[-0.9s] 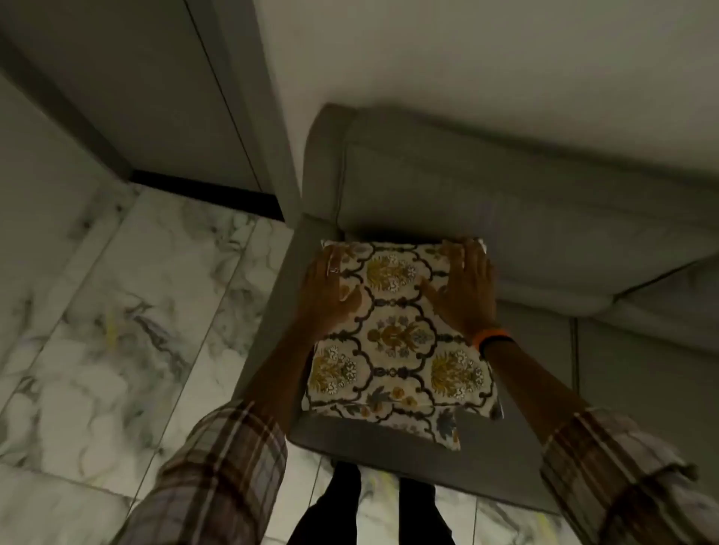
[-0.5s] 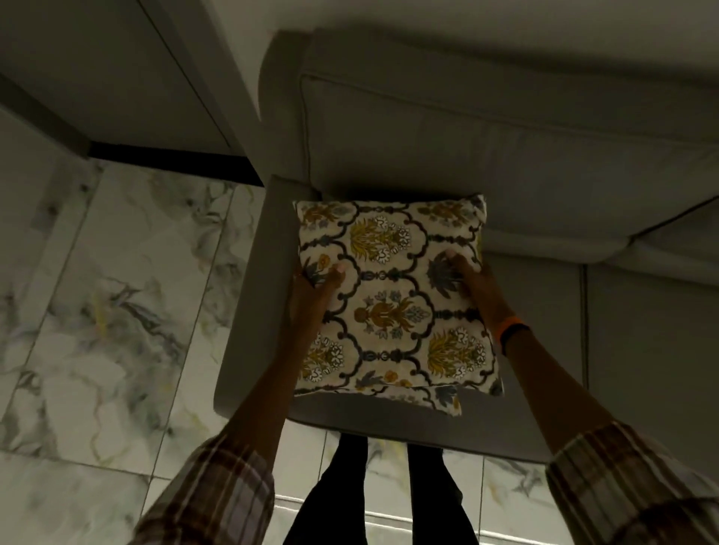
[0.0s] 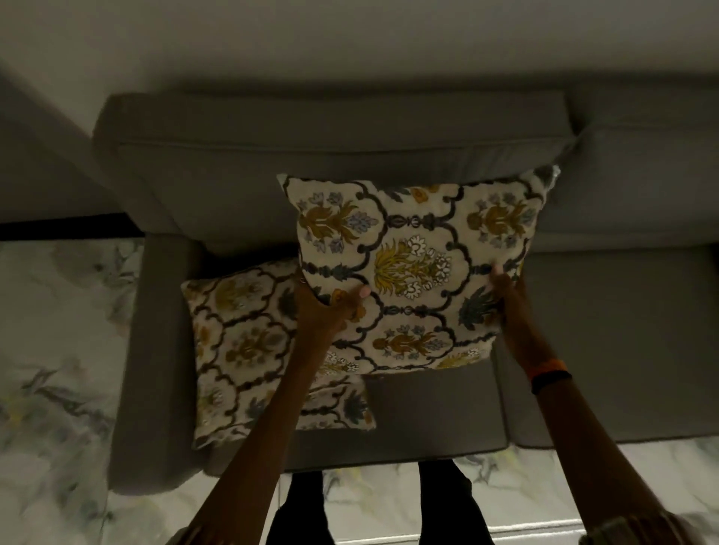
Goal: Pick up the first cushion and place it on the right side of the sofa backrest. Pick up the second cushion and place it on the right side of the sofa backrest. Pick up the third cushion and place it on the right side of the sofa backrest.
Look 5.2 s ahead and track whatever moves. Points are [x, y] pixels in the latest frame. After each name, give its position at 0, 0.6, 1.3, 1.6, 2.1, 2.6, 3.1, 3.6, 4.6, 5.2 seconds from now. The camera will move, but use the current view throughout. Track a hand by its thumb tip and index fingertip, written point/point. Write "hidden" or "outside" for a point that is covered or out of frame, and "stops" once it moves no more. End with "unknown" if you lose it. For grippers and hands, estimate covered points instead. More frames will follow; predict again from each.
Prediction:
floral patterned cushion: [410, 273] [509, 257] [489, 264] stops
floral patterned cushion: [256, 346] [256, 346] [256, 346] [256, 346] [275, 332] [410, 318] [626, 287] [693, 251] [692, 264] [692, 264]
left hand: [360, 292]/[338, 278] [484, 278]/[463, 253] [440, 309]/[405, 282] [277, 318]/[246, 302] [223, 317]/[195, 324] [393, 359]/[342, 333] [648, 332]/[640, 301] outside/[717, 258] [611, 338]/[595, 304] [311, 353]/[284, 330]
right hand: [493, 265]/[493, 249] [557, 261]/[564, 242] [447, 322]/[472, 305] [322, 322]/[343, 302] [307, 300]/[310, 287] [462, 351]/[477, 305] outside outside [612, 334]/[624, 317] [357, 355]/[381, 332]

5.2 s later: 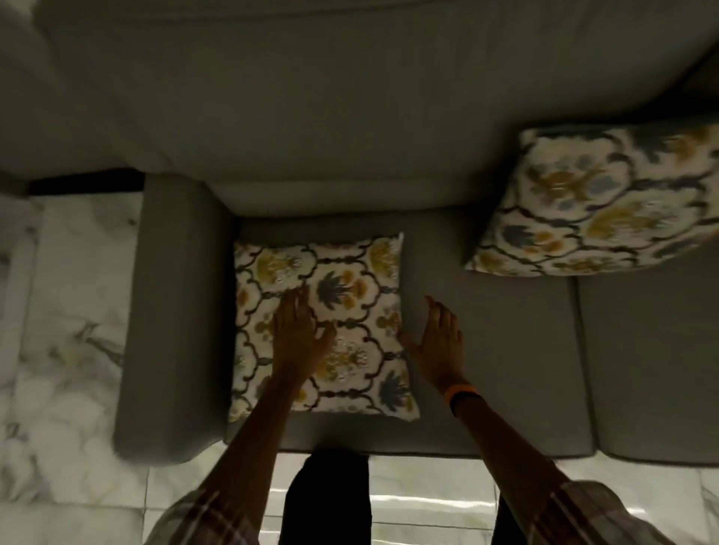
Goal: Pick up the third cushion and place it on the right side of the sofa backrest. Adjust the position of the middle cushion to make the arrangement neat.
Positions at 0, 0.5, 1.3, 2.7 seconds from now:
floral patterned cushion: [618, 202] [618, 202] [618, 202] [657, 187]
floral patterned cushion: [322, 328] [313, 278] [277, 212] [410, 209]
left hand: [336, 323]/[303, 292] [261, 292]/[218, 268] [272, 268]/[229, 260] [615, 237]/[564, 198]
right hand: [396, 328]/[429, 299] [346, 309]/[367, 273] [330, 262]/[376, 219] [690, 243]/[717, 197]

